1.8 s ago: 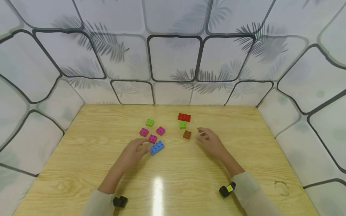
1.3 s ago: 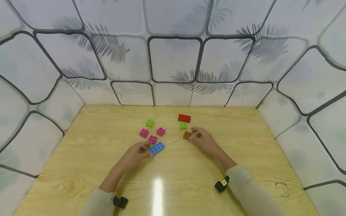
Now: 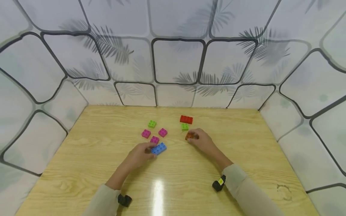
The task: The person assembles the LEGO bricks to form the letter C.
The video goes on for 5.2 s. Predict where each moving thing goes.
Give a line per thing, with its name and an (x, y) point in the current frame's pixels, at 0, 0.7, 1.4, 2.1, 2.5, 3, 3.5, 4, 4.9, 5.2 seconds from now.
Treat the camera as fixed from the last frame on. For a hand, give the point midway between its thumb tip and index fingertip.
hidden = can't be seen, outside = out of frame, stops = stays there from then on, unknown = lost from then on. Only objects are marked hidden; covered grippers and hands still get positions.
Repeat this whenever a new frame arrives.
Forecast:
long blue LEGO brick: (158, 149) (161, 150) (167, 152) (172, 154) (174, 155) stops
brown square LEGO brick: (190, 136) (187, 140) (186, 146) (183, 151) stops
left hand: (157, 150) (159, 151) (164, 152) (170, 154) (172, 154) (174, 154) (173, 154) (173, 154) (172, 152) (164, 143)
right hand: (188, 135) (185, 140) (184, 146) (181, 151) stops

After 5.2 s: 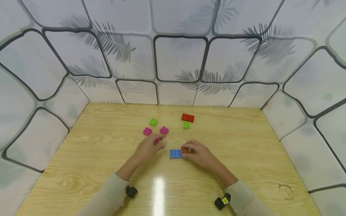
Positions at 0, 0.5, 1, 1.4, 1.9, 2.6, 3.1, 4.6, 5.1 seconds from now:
pink square LEGO brick: (157, 140) (157, 140) (156, 138) (158, 139) (160, 139) (166, 145) (169, 151) stops
left hand: (166, 141) (158, 136) (157, 137) (160, 138) (160, 138) (167, 145) (169, 150) (173, 150) (174, 150)

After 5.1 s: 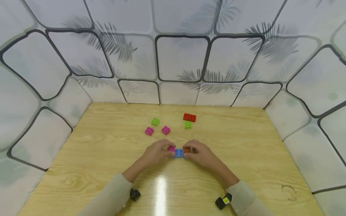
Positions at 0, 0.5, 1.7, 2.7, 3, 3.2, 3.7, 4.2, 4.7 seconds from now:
pink square LEGO brick: (166, 130) (166, 130) (166, 130) (167, 131) (167, 131) (167, 132) (168, 137) (169, 146) (170, 148)
left hand: (175, 149) (176, 149) (168, 127) (168, 130) (169, 130) (169, 131) (169, 136) (171, 146) (172, 147)

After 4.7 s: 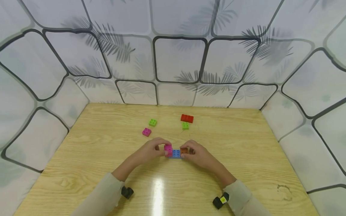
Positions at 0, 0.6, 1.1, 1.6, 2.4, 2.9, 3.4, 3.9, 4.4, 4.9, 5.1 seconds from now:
pink square LEGO brick: (146, 132) (146, 132) (146, 132) (146, 132) (146, 132) (146, 132) (147, 131) (147, 131) (148, 132) (154, 134) (157, 136)
left hand: (169, 148) (171, 149) (171, 148) (172, 148) (161, 139) (148, 130) (148, 129) (148, 130) (150, 131) (155, 133) (158, 134)

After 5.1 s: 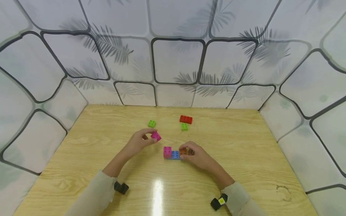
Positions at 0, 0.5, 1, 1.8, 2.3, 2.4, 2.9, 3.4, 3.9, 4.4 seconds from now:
pink square LEGO brick: (156, 137) (163, 144) (166, 147) stops
left hand: (157, 135) (164, 143) (167, 147) (169, 148) stops

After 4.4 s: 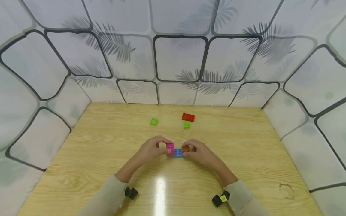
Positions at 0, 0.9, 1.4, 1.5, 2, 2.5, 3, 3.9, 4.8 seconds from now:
lime green square LEGO brick: (154, 121) (154, 121) (154, 121) (154, 121) (154, 121) (155, 121) (154, 122) (159, 128) (170, 144)
left hand: (172, 147) (172, 147) (164, 134) (162, 131) (154, 119) (156, 120) (155, 121) (160, 127) (170, 143)

